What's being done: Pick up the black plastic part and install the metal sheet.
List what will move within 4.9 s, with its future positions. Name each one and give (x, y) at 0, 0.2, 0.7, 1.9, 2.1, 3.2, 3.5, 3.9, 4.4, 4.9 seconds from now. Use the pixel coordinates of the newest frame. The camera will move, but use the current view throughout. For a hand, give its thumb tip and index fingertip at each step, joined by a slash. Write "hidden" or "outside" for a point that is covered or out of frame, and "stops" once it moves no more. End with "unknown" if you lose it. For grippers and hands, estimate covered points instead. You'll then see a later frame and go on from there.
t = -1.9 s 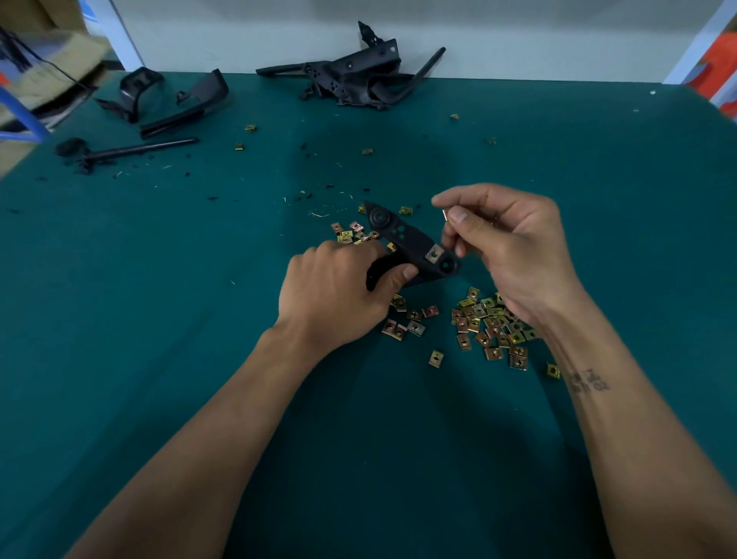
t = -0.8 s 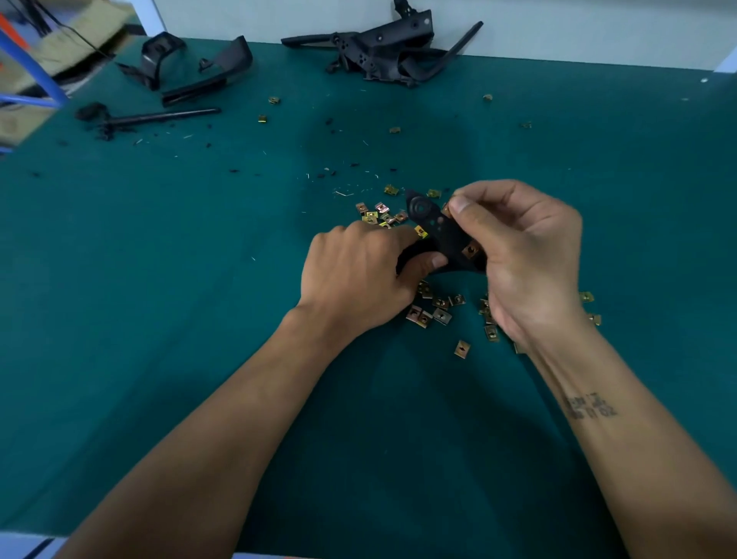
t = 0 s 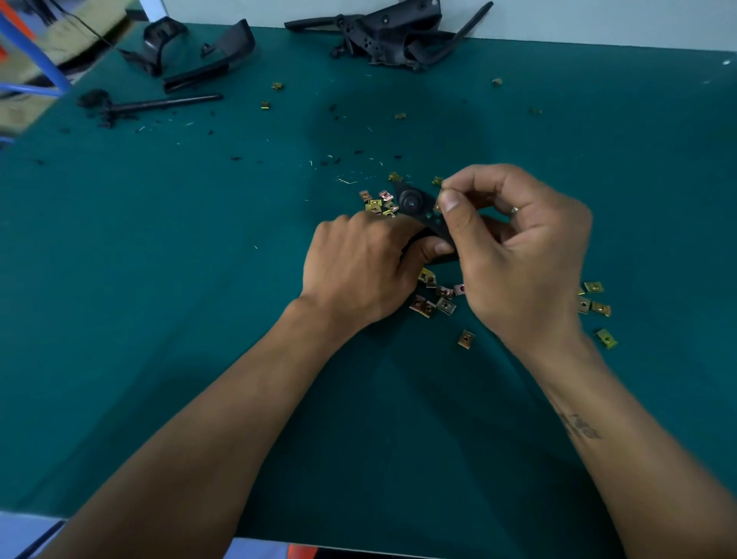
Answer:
black plastic bracket: (431, 225) (426, 224) (439, 237) (463, 249) (449, 233) (423, 208) (466, 240) (468, 255) (479, 249) (466, 251)
copper-colored metal clip: (439, 205) (435, 208) hidden hidden hidden hidden (450, 206) (457, 227) (469, 207) hidden
left hand: (449, 232)/(413, 243) (438, 228)/(400, 256) (437, 239)/(402, 252) (460, 239)/(424, 242) (449, 226)/(411, 240) (406, 216)/(384, 244) (457, 227)/(419, 233) (465, 245)/(418, 249) (464, 235)/(406, 258) (464, 245)/(428, 237)
right hand: (453, 189)/(445, 192) (449, 194)/(442, 195) (440, 205)/(441, 214) (447, 214)/(462, 213) (431, 199)/(438, 194) (434, 190)/(441, 203) (456, 205)/(451, 202) (463, 223)/(466, 250) (470, 197)/(474, 213) (450, 214)/(448, 229)

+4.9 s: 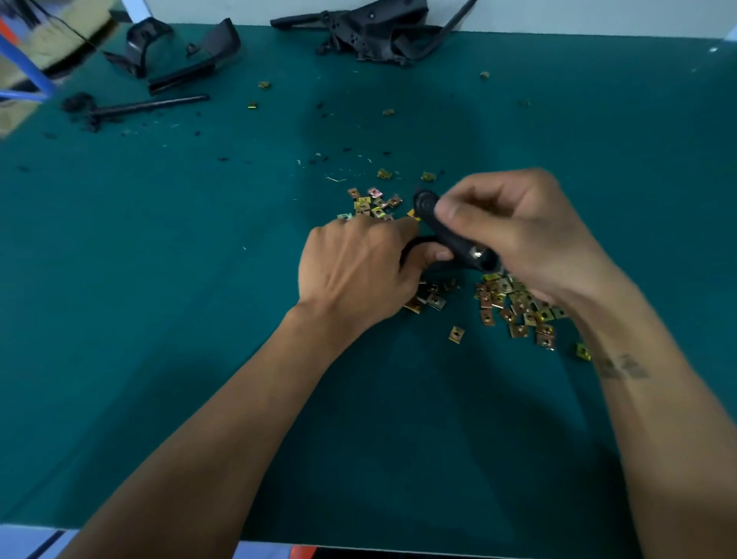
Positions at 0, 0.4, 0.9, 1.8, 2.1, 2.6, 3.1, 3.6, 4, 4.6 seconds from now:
black plastic bracket: (455, 247) (469, 249) (436, 228) (425, 258) (427, 264) (429, 254) (433, 272) (450, 223) (422, 220) (417, 216)
copper-colored metal clip: hidden hidden hidden (440, 210) (442, 211) (435, 194) (454, 215) (453, 182) (419, 197) (412, 194)
left hand: (452, 240)/(418, 233) (460, 246)/(408, 251) (465, 239)/(413, 222) (473, 294)/(407, 252) (457, 288)/(395, 266) (422, 273)/(390, 249) (449, 280)/(410, 264) (479, 250)/(415, 228) (421, 229)/(405, 228) (406, 230)/(393, 239)
right hand: (437, 209)/(435, 225) (448, 211)/(453, 225) (443, 177)/(459, 227) (442, 192)/(454, 241) (445, 193)/(445, 243) (433, 196)/(443, 233) (452, 195)/(474, 222) (453, 173)/(447, 178) (429, 185)/(414, 205) (430, 190)/(414, 181)

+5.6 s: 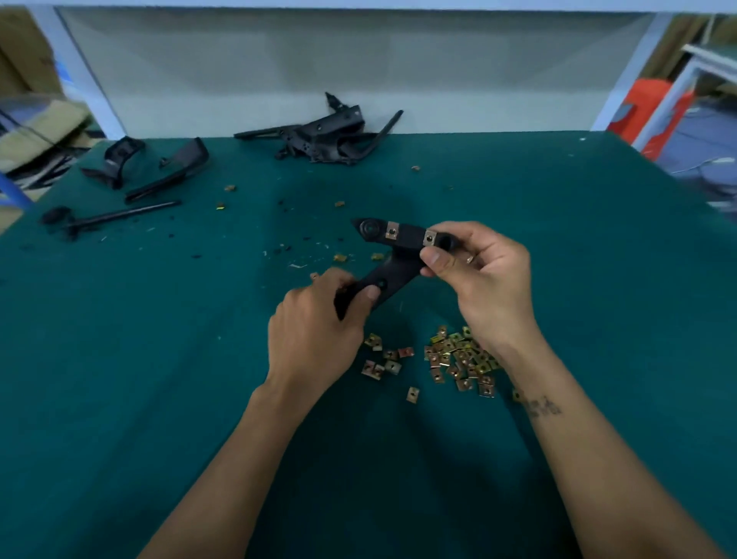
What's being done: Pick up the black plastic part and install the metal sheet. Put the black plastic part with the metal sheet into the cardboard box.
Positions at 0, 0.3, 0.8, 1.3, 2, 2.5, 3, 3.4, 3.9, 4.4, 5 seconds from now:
black plastic bracket: (391, 271) (429, 275) outside outside hidden hidden hidden hidden hidden hidden hidden
copper-colored metal clip: (393, 231) (432, 229) outside hidden hidden hidden hidden hidden hidden hidden hidden
black plastic bracket: (364, 149) (364, 149) (364, 149) (364, 149) (364, 149) (364, 149) (364, 149) (364, 141) (385, 135) (308, 256) (322, 252)
left hand: (370, 285)/(355, 289) (401, 288)/(390, 300) (724, 412)/(686, 413) outside outside (389, 273)/(414, 276) (369, 281)/(380, 295) (385, 284)/(391, 287) (381, 280)/(388, 292) (326, 246)/(350, 246) (280, 229)/(305, 226)
right hand: (419, 250)/(424, 235) (461, 250)/(471, 233) outside outside outside (507, 300)/(492, 300) (385, 182)/(384, 180) (378, 168)/(377, 163) (412, 160)/(409, 176) (340, 300)/(340, 307) (428, 260)/(409, 254)

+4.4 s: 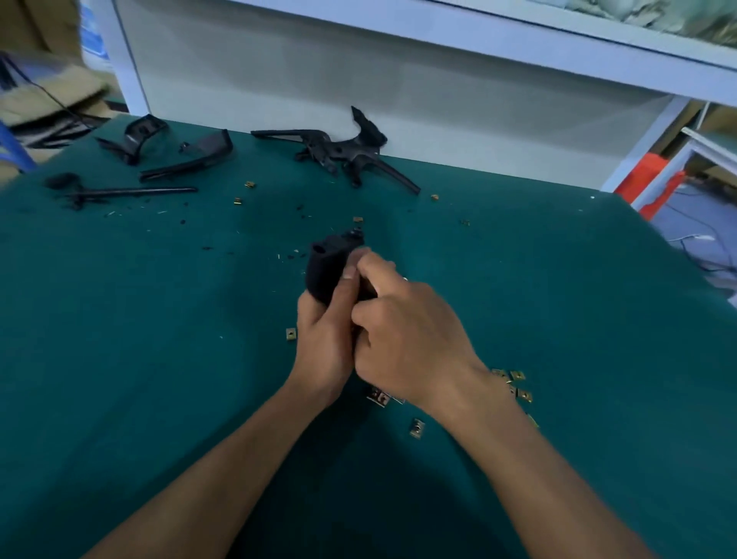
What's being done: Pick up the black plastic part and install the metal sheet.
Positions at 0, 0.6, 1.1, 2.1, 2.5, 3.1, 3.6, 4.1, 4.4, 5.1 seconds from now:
black plastic bracket: (334, 271) (344, 267) (340, 303) (353, 318) (353, 318) (358, 316) (354, 315) stops
brass metal clip: hidden hidden (388, 284) (422, 292) (419, 302) (422, 301) (415, 298) (409, 297) (407, 295) (410, 301)
left hand: (354, 264)/(376, 267) (307, 238)/(329, 239) (351, 267)/(358, 261) (374, 290)/(376, 287) (373, 290)/(374, 284) (394, 289)/(378, 285) (385, 293)/(375, 287) (385, 290)/(372, 283) (383, 288)/(371, 282) (388, 292)/(374, 280)
right hand: (358, 320)/(355, 327) (445, 292)/(427, 283) (396, 277)/(393, 279) (424, 297)/(422, 286) (420, 307)/(430, 291) (425, 307)/(435, 298) (414, 304)/(424, 297) (408, 298)/(421, 295) (408, 298)/(420, 294) (423, 302)/(422, 305)

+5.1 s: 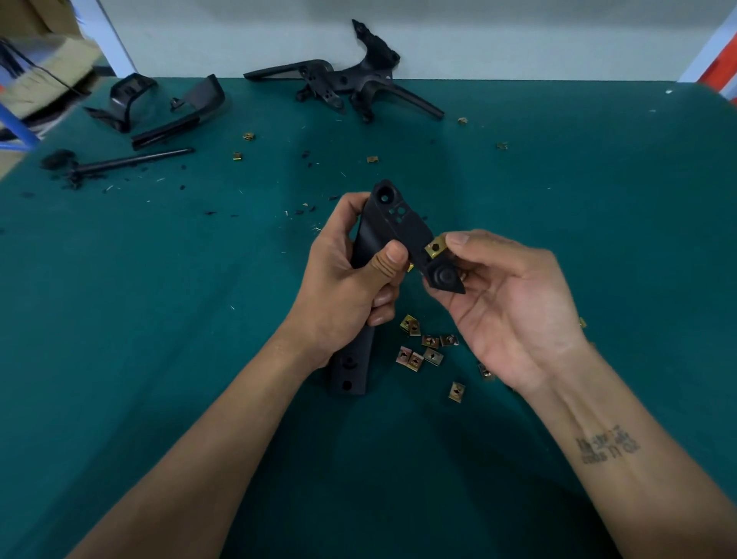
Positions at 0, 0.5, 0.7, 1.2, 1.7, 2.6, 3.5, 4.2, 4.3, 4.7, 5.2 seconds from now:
black plastic bracket: (364, 265) (362, 264) (360, 262) (369, 259) (363, 263) (348, 261) (356, 267) (372, 276) (373, 277) (353, 263) (369, 271)
brass metal clip: (436, 247) (427, 252) (424, 251) (437, 239) (425, 246) (400, 227) (412, 233) (428, 246) (429, 248) (405, 237) (429, 253)
brass metal clip: (409, 323) (409, 323) (409, 323) (409, 323) (409, 323) (409, 323) (426, 284) (414, 269) (415, 270) (440, 252) (472, 229)
left hand: (408, 239)/(391, 226) (404, 238)/(386, 224) (401, 235)/(384, 224) (411, 232)/(388, 213) (400, 231)/(380, 220) (369, 226)/(359, 230) (395, 243)/(373, 229) (415, 276)/(394, 245) (416, 277)/(393, 250) (405, 273)/(386, 245) (411, 275)/(401, 261)
right hand: (452, 246)/(451, 250) (431, 255)/(441, 255) (431, 251)/(433, 255) (436, 251)/(443, 249) (419, 254)/(438, 252) (440, 238)/(429, 215) (429, 294)/(431, 281) (425, 282)/(434, 270) (424, 285)/(430, 283) (436, 280)/(423, 275) (471, 236)/(467, 217)

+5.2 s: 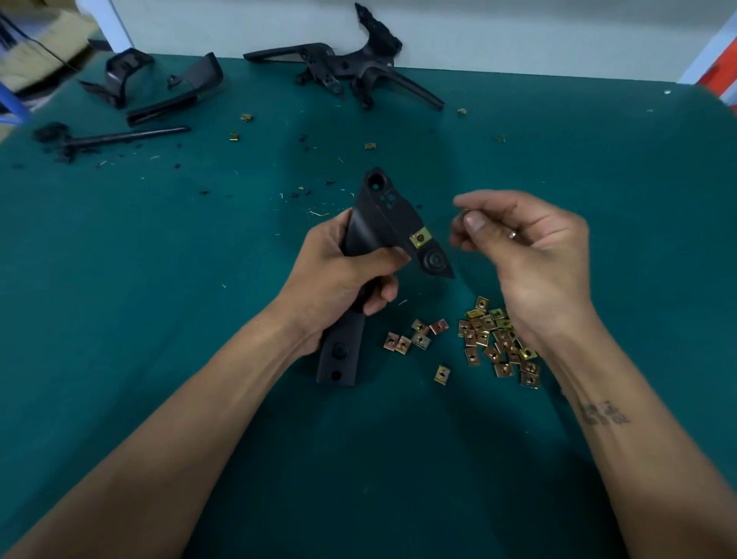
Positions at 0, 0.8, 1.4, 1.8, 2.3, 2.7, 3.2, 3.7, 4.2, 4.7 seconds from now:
black plastic bracket: (360, 254) (380, 269) stops
brass metal clip: (420, 237) (446, 269) (450, 274) stops
brass metal clip: (464, 214) (448, 212) (447, 215) (444, 217) hidden hidden hidden (444, 211) (453, 209) (445, 215)
left hand: (402, 259)/(393, 244) (404, 227)/(411, 251) (416, 242)/(413, 252) (416, 243)/(413, 256) (416, 242)/(414, 253) (417, 243)/(412, 255) (418, 244)/(417, 255) (417, 245)/(414, 257) (419, 247)/(422, 255) (419, 244)/(421, 254)
right hand: (463, 222)/(459, 202) (448, 225)/(452, 211) (443, 220)/(456, 220) (442, 223)/(455, 224) (444, 221)/(456, 221) (444, 222)/(457, 225) (450, 217)/(467, 221) (450, 215)/(463, 217) (455, 215)/(465, 222) (448, 220)/(459, 223)

